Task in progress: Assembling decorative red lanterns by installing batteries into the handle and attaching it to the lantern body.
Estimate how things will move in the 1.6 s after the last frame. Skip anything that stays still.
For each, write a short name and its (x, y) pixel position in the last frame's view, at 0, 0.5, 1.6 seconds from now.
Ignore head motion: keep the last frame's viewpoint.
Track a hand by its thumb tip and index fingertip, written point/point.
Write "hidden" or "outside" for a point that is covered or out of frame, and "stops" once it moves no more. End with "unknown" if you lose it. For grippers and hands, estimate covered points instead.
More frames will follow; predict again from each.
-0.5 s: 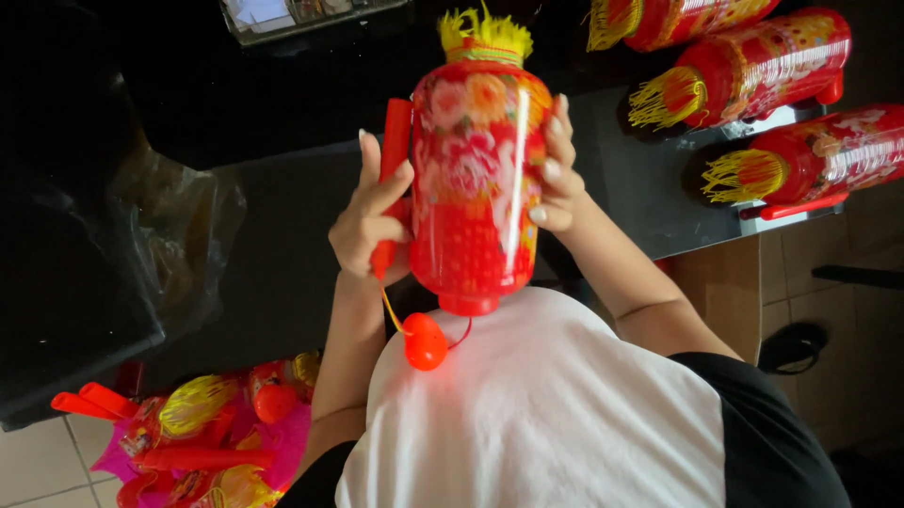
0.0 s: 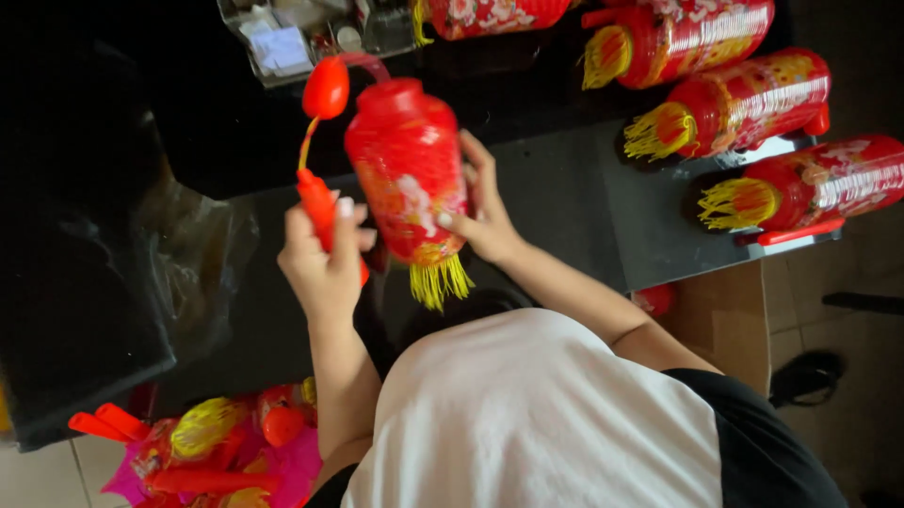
red floral lantern with yellow tassel: (408, 176) (348, 218) (348, 218)
red plastic lantern handle: (329, 223) (417, 199) (468, 187)
left hand: (344, 204)/(333, 199) (412, 170)/(421, 167) (445, 182)/(440, 157)
right hand: (436, 217)/(463, 131) (475, 182)/(443, 180) (476, 198)/(475, 185)

